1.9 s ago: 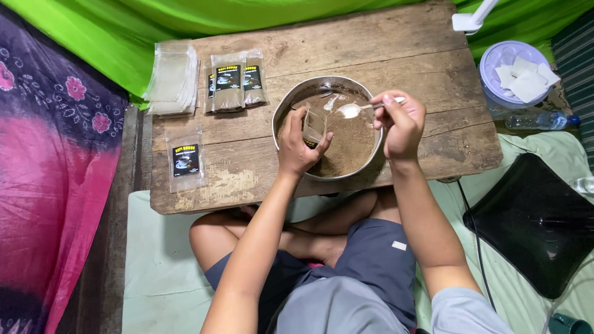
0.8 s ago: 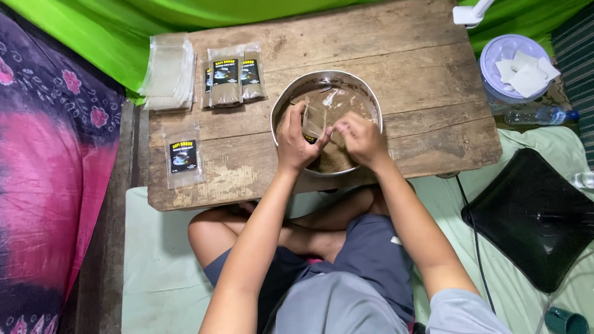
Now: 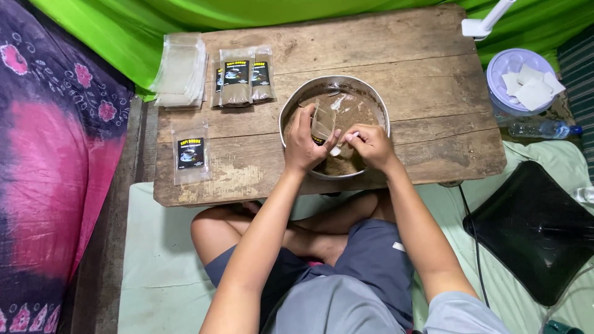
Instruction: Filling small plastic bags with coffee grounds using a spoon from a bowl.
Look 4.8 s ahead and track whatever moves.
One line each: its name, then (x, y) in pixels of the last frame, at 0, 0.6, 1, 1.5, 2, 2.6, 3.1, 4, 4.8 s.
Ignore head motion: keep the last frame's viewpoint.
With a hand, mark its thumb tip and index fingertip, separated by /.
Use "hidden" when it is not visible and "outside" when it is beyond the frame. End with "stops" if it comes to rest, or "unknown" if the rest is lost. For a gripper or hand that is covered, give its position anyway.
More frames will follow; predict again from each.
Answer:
small metal spoon: (345, 142) (349, 133) (348, 134) (346, 134) (351, 130) (349, 106) (349, 131) (348, 134) (382, 105)
right hand: (347, 137)/(345, 143) (352, 127)/(348, 133) (352, 129)/(347, 135) (350, 130)/(346, 137) (357, 120)/(349, 125) (353, 99)/(345, 106) (352, 125)/(350, 128) (350, 131)/(347, 135) (396, 94)/(383, 99)

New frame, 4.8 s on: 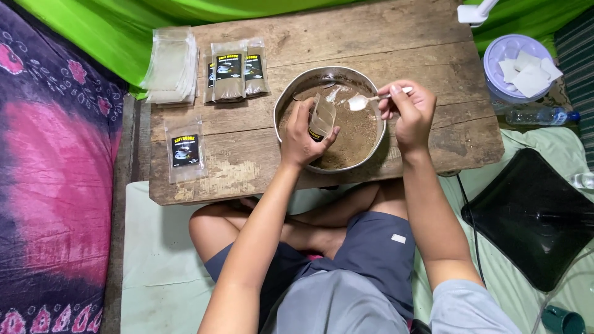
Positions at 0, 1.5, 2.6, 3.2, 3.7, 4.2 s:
small metal spoon: (379, 96) (337, 112) (332, 116) stops
right hand: (392, 85)/(380, 90) (340, 105)/(336, 109) (336, 113)/(333, 115) stops

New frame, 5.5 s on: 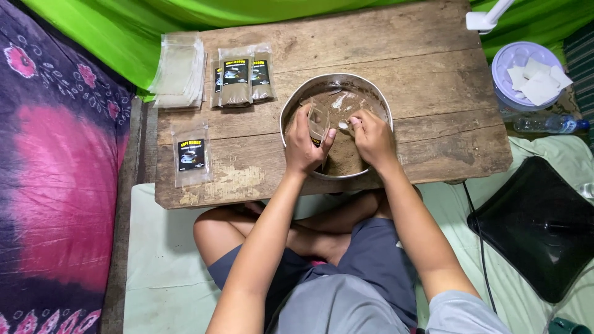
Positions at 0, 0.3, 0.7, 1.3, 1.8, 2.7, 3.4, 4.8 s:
small metal spoon: (351, 124) (350, 126) (349, 125) (351, 125) (359, 125) (373, 113) (383, 96) (378, 101)
right hand: (354, 119)/(350, 122) (352, 121)/(349, 124) (354, 120)/(348, 124) (355, 120)/(350, 122) (361, 120)/(358, 123) (386, 103)/(376, 107) (400, 87)/(385, 91) (394, 88)/(380, 93)

